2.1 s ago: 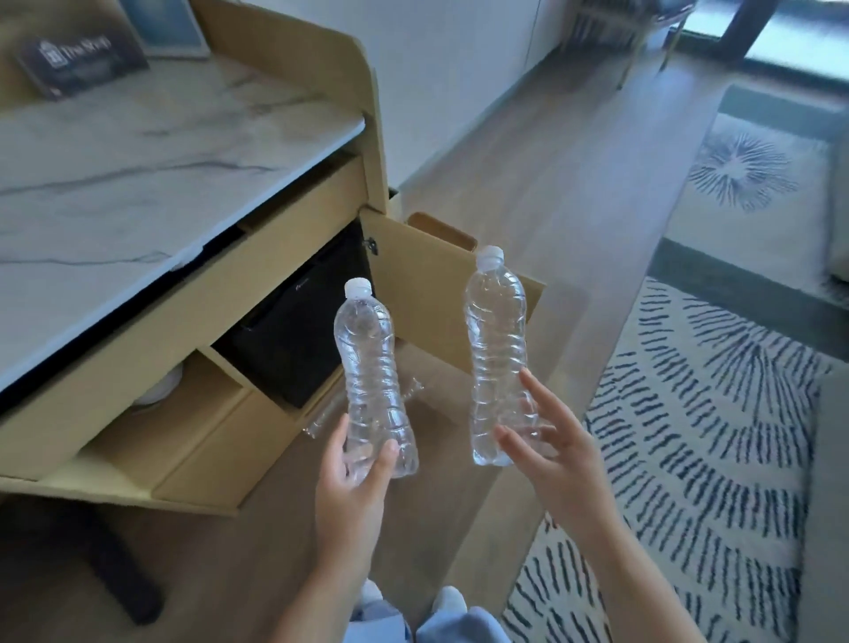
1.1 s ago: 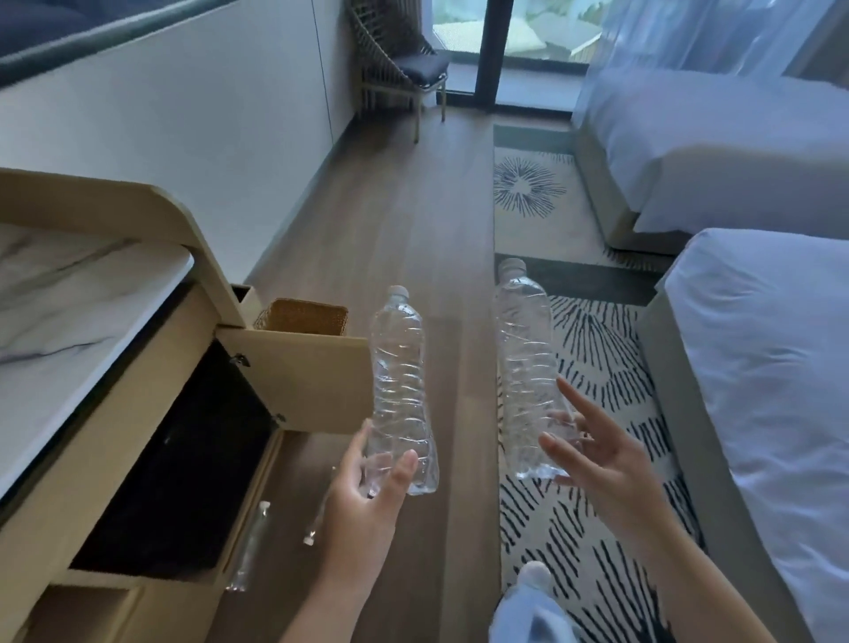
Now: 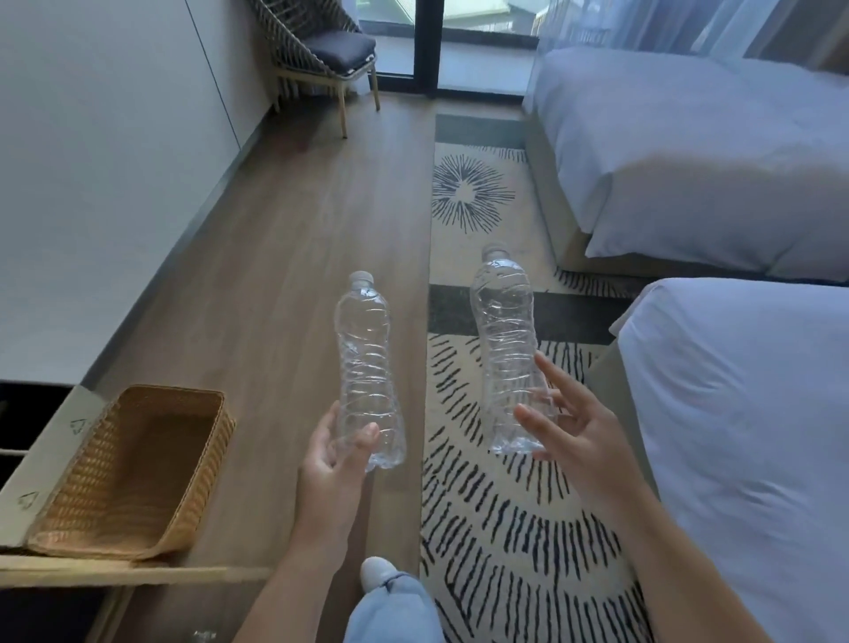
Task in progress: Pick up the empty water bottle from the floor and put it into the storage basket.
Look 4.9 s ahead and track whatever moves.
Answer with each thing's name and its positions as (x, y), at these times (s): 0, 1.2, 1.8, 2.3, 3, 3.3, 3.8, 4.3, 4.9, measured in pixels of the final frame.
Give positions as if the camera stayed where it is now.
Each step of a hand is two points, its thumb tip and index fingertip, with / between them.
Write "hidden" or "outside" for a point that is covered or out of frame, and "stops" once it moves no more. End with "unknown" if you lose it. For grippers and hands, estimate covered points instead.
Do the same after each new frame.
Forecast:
clear plastic water bottle with white cap: (369, 371) (162, 188) outside (9, 369) (139, 442) (153, 449) (165, 443) stops
clear plastic water bottle with white cap: (509, 353) (255, 120) (37, 196) (83, 319) (162, 415) (174, 421) stops
left hand: (383, 427)/(344, 392) (211, 195)/(161, 224) (8, 275)/outside (35, 367)/(25, 398) (164, 442)/(152, 460) (177, 449)/(168, 466) (195, 443)/(181, 455) (173, 442)/(166, 453) (87, 412)/(77, 418)
right hand: (515, 416)/(534, 346) (283, 139)/(265, 118) (83, 217)/(49, 184) (110, 325)/(98, 315) (178, 422)/(175, 410) (188, 428)/(189, 417) (200, 435)/(195, 422) (186, 418)/(182, 410) (94, 364)/(83, 359)

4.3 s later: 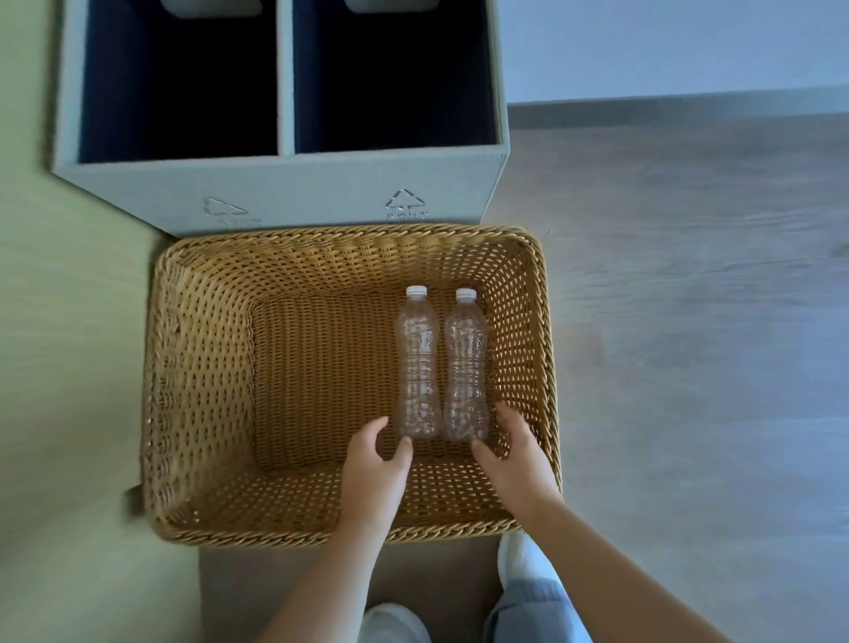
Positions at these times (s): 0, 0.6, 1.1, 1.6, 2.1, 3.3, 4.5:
left hand: (407, 432)/(387, 409) outside unknown
right hand: (471, 435)/(496, 394) (731, 629)/(746, 408) unknown

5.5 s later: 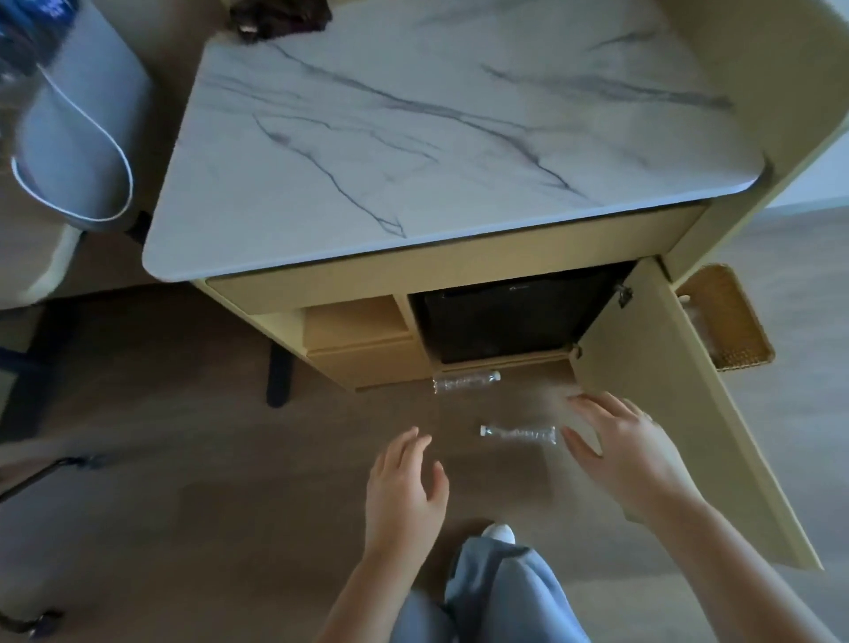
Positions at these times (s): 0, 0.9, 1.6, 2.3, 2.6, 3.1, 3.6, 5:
clear plastic water bottle with white cap: (466, 382) (466, 382) (466, 382) (469, 387) (484, 391) (519, 378) (593, 360) hidden
clear plastic water bottle with white cap: (519, 434) (519, 434) (519, 434) (512, 434) (523, 428) (560, 416) (660, 419) hidden
left hand: (435, 462)/(429, 435) (456, 422)/(457, 405) (452, 404)/(453, 389) (461, 406)/(455, 384) (483, 412)/(475, 395) (524, 404)/(508, 390) (598, 396)/(580, 364) unknown
right hand: (569, 439)/(568, 406) (518, 447)/(529, 429) (506, 445)/(509, 426) (500, 434)/(516, 415) (510, 429)/(531, 417) (544, 411)/(576, 404) (637, 406)/(699, 399) unknown

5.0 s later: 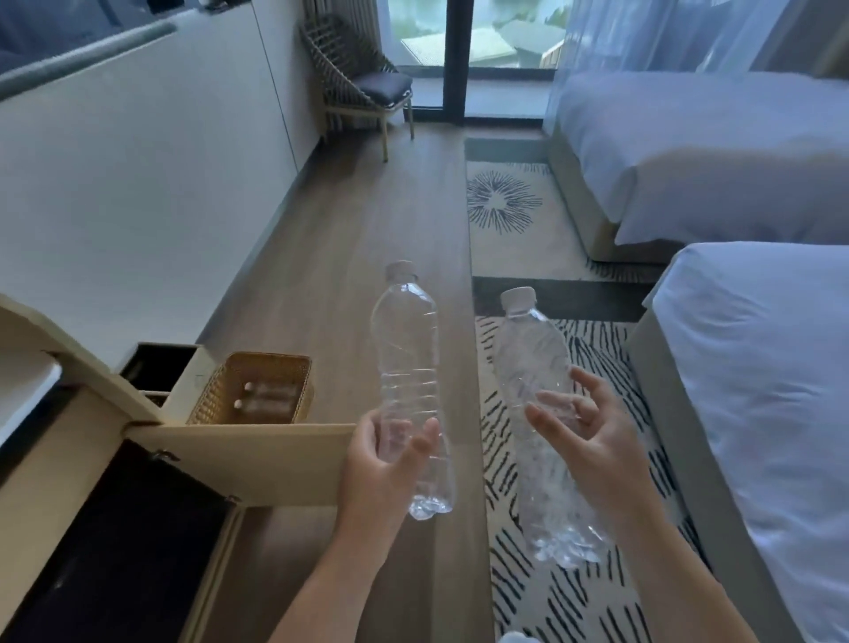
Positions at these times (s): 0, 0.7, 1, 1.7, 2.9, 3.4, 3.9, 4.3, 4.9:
clear plastic water bottle with white cap: (411, 388) (555, 260) (490, 195) (385, 150) (133, 200) (103, 249) (146, 337) (206, 402) (238, 446)
clear plastic water bottle with white cap: (545, 427) (671, 304) (579, 209) (435, 143) (192, 180) (150, 215) (186, 312) (240, 379) (258, 417)
left hand: (444, 423)/(409, 401) (580, 275)/(561, 282) (508, 199)/(489, 207) (400, 146)/(383, 159) (150, 199)/(144, 212) (118, 240)/(106, 278) (157, 328)/(157, 353) (223, 396)/(211, 414) (254, 440)/(242, 457)
right hand: (529, 419)/(559, 362) (669, 280)/(682, 266) (569, 186)/(587, 179) (427, 125)/(430, 127) (177, 179)/(177, 172) (139, 219)/(135, 212) (174, 315)/(178, 313) (231, 382)/(233, 378) (252, 419)/(255, 414)

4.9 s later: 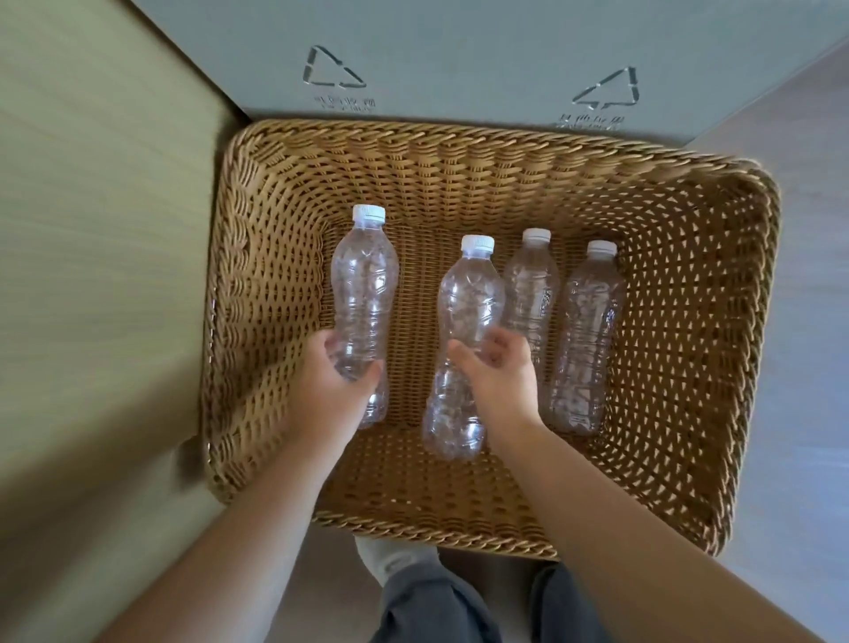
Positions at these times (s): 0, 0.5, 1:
clear plastic water bottle with white cap: (361, 317) (390, 309) (401, 312)
left hand: (384, 357)/(338, 327) (410, 342)/(373, 317) (413, 351)/(373, 323)
right hand: (452, 335)/(485, 322) (449, 318)/(481, 308) (464, 322)/(497, 307)

